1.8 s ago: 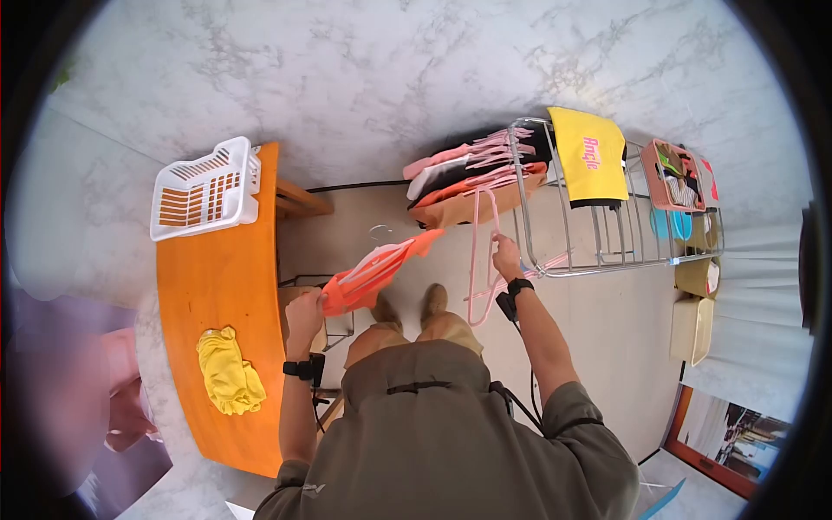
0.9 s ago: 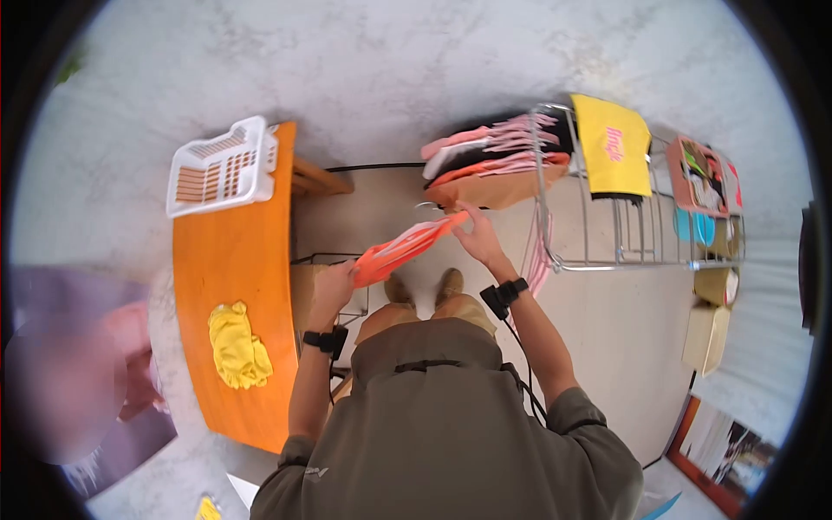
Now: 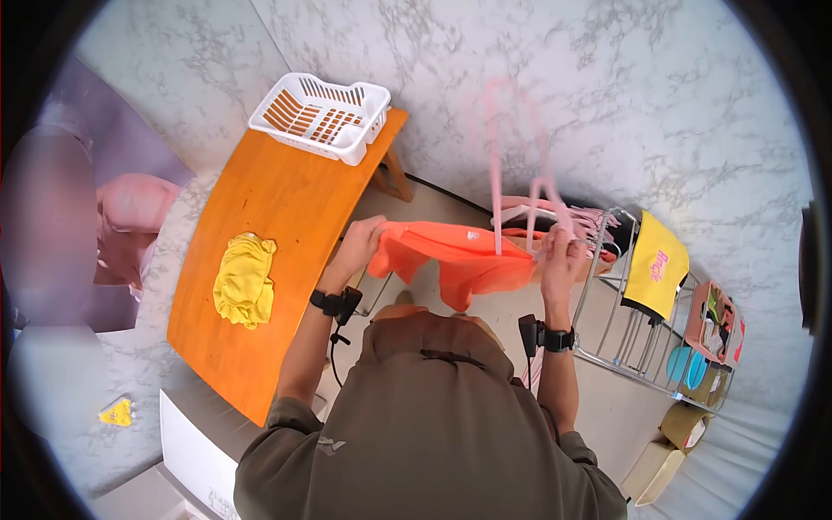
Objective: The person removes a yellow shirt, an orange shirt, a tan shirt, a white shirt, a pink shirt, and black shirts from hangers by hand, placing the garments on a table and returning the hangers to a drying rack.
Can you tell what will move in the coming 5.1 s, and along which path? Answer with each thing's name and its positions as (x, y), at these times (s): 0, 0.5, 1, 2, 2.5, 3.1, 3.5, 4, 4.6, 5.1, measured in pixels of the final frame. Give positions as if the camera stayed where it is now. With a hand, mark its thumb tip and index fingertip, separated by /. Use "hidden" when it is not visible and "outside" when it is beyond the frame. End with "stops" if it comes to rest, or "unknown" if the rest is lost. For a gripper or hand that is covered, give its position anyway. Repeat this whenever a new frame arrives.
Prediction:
orange shirt: (452, 256) (393, 232) (212, 229) (236, 260) stops
tan shirt: (540, 261) (540, 261) (540, 261) (540, 261) (540, 261) (540, 261) (540, 261) (551, 265) (539, 263) (451, 246)
pink hanger: (523, 182) (542, 186) (463, 218) (508, 311) (555, 299) (544, 310) (542, 327) hidden hidden hidden
pink hanger: hidden hidden hidden hidden hidden hidden hidden (568, 250) (553, 251) (478, 228)
bunch of pink hangers: (571, 330) (571, 330) (571, 330) (571, 330) (560, 332) (553, 331) (557, 330) (568, 324) (557, 322) (558, 328)
left hand: (386, 225)/(383, 230) (311, 192)/(316, 198) (95, 251)/(100, 238) (470, 285)/(469, 283) (513, 293)/(519, 290) (505, 303)/(519, 302) (508, 310)/(516, 310) (532, 248)/(531, 243) (507, 245)/(507, 244) (404, 226)/(405, 224)
right hand: (561, 230)/(559, 224) (562, 228)/(560, 225) (499, 237)/(493, 236) (545, 343)/(550, 340) (540, 348)/(549, 350) (533, 323)/(525, 326) (533, 324)/(525, 323) (542, 341)/(529, 344) (542, 321)/(546, 308) (505, 229)/(529, 206)

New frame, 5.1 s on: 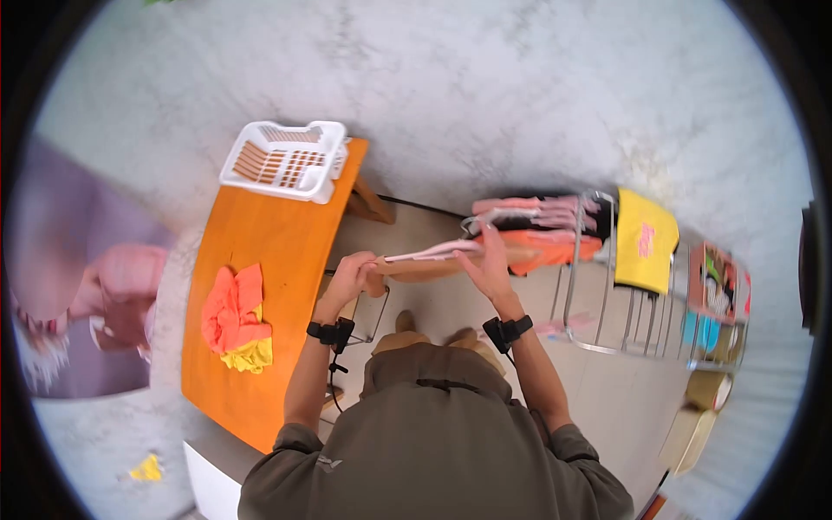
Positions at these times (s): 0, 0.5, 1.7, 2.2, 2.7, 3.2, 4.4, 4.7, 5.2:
tan shirt: (422, 269) (386, 276) (394, 276) (294, 266) (233, 282) (254, 286) stops
pink hanger: (439, 251) (349, 266) (477, 174) (432, 233) (397, 261) (400, 259) (549, 284) (542, 288) (545, 281)
left hand: (370, 261)/(371, 260) (308, 268)/(297, 264) (320, 304)/(330, 296) (201, 285)/(196, 267) (153, 300)/(145, 290) (348, 255)/(351, 232) (505, 285)/(502, 288) stops
right hand: (466, 247)/(485, 219) (372, 261)/(374, 261) (497, 202)/(484, 192) (452, 243)/(445, 239) (421, 260)/(414, 260) (437, 266)/(435, 264) (523, 331)/(522, 331) (523, 325)/(522, 326) (524, 322)/(523, 322)

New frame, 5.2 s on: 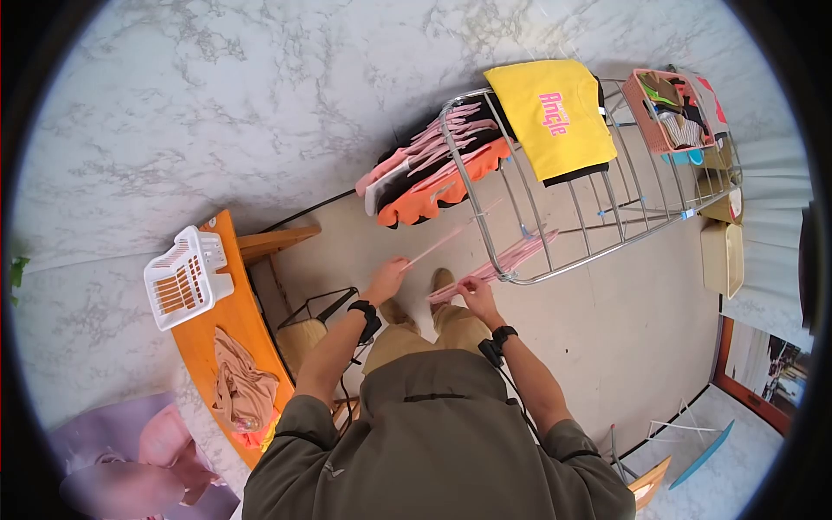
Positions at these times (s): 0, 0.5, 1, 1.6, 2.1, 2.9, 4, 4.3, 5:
orange printed shirt: (442, 190) (442, 190) (449, 184) (460, 175) (464, 173) (459, 184) (342, 276) (326, 293) (313, 306)
pink hanger: (452, 235) (461, 235) (476, 227) stops
pink hanger: hidden hidden (446, 169) (450, 172) (452, 170) (451, 178) (325, 272) (297, 285) (283, 294)
bunch of pink hangers: (494, 268) (486, 268) (482, 262) (470, 263) (473, 267) (488, 271) (439, 313) stops
left hand: (409, 267)/(408, 267) (415, 270)/(412, 260) (404, 200)/(397, 183) (415, 209)/(411, 208) (417, 213)/(412, 212) (420, 220)/(418, 222) (291, 315)/(290, 311) (280, 324)/(278, 322) (259, 325)/(263, 320)
right hand: (459, 286)/(459, 284) (452, 281)/(453, 271) (452, 276)/(448, 272) (389, 294)/(386, 302) (392, 289)/(384, 297) (384, 308)/(383, 312) (325, 259)/(326, 250) (292, 276)/(294, 271) (272, 288)/(275, 284)

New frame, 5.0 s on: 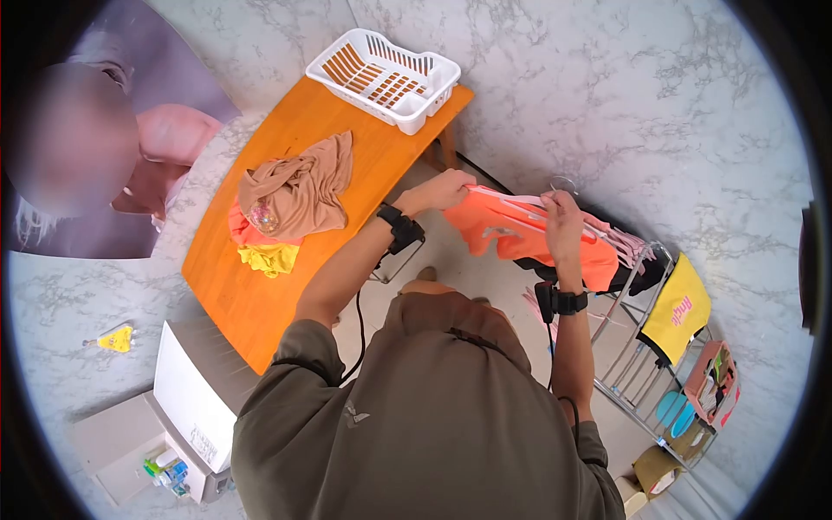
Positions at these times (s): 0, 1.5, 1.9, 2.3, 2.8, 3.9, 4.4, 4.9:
orange printed shirt: (523, 237) (486, 222) (490, 225) (491, 229) (421, 221) (277, 181) stops
pink hanger: (533, 208) (628, 178) (640, 176) (658, 183) (579, 199) (520, 253) (585, 274) (604, 290)
left hand: (464, 190)/(469, 192) (438, 195)/(445, 203) (448, 224)/(451, 229) (452, 220)/(449, 221) (441, 168)/(451, 175) (448, 221)/(450, 216) (523, 247)/(521, 244) (555, 256)/(556, 256)
right hand: (547, 199)/(548, 200) (648, 220)/(653, 216) (661, 218)/(665, 212) (678, 233)/(678, 222) (622, 231)/(619, 229) (541, 258)/(540, 256) (594, 270)/(594, 266) (599, 300)/(609, 293)

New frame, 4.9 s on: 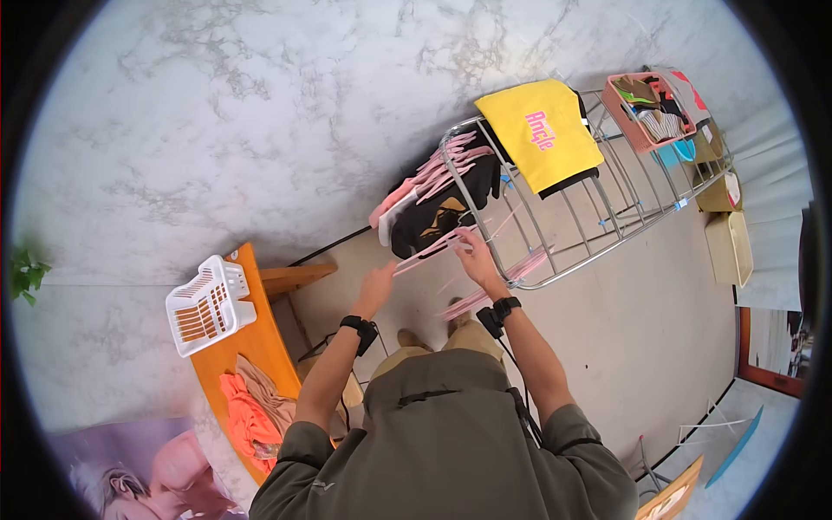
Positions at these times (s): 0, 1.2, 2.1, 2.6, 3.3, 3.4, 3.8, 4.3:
black printed shirt: (442, 214) (452, 209) (407, 264) (367, 304) (367, 308) (369, 306) (365, 310) (340, 337)
pink hanger: (439, 247) (488, 223) hidden hidden hidden hidden hidden hidden
pink hanger: hidden (446, 181) (380, 260) (307, 330) (295, 345) (298, 344) (264, 316) (241, 261)
left hand: (390, 274)/(392, 271) (422, 215)/(414, 204) (348, 292)/(344, 295) (284, 352)/(274, 350) (261, 368)/(260, 364) (262, 368)/(264, 364) (272, 377)/(276, 374) (265, 380)/(266, 369)
right hand: (456, 249)/(457, 231) (488, 271)/(484, 273) (413, 268)/(410, 252) (320, 325)/(323, 319) (304, 343)/(314, 332) (312, 340)/(322, 329) (307, 315)/(318, 320) (305, 285)/(315, 300)

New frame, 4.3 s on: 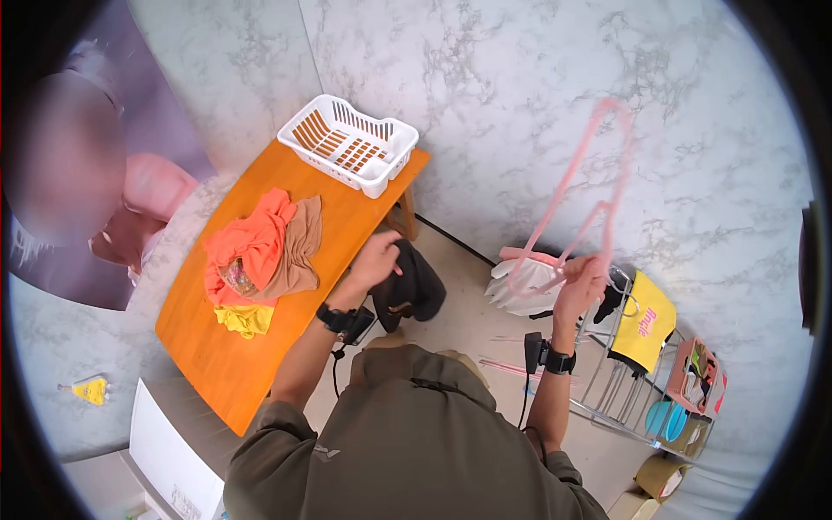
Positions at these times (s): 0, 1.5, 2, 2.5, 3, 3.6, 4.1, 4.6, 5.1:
black printed shirt: (410, 286) (267, 247) stops
white shirt: (526, 286) (526, 286) (526, 286) (526, 286) (526, 286) (553, 301) (526, 312) (471, 309) (462, 296)
pink hanger: (582, 201) (512, 299) (556, 328) (556, 339) hidden hidden hidden hidden hidden
pink hanger: hidden (568, 278) (568, 278) (568, 278) (568, 278) (571, 289) (560, 300) (509, 302) (485, 263)
left hand: (396, 248)/(407, 243) (467, 295)/(458, 301) (507, 317)/(505, 315) (506, 332)/(505, 330) (519, 298)/(530, 286) (542, 290)/(540, 285) (526, 289)/(523, 288) (470, 290)/(468, 289) (440, 257)/(430, 243)
right hand: (605, 262)/(587, 270) (543, 302)/(550, 296) (582, 337)/(598, 333) (579, 335)/(582, 333) (567, 365)/(571, 361) (575, 358)/(578, 353) (571, 348)/(570, 342) (519, 310)/(521, 302) (494, 264)/(510, 276)

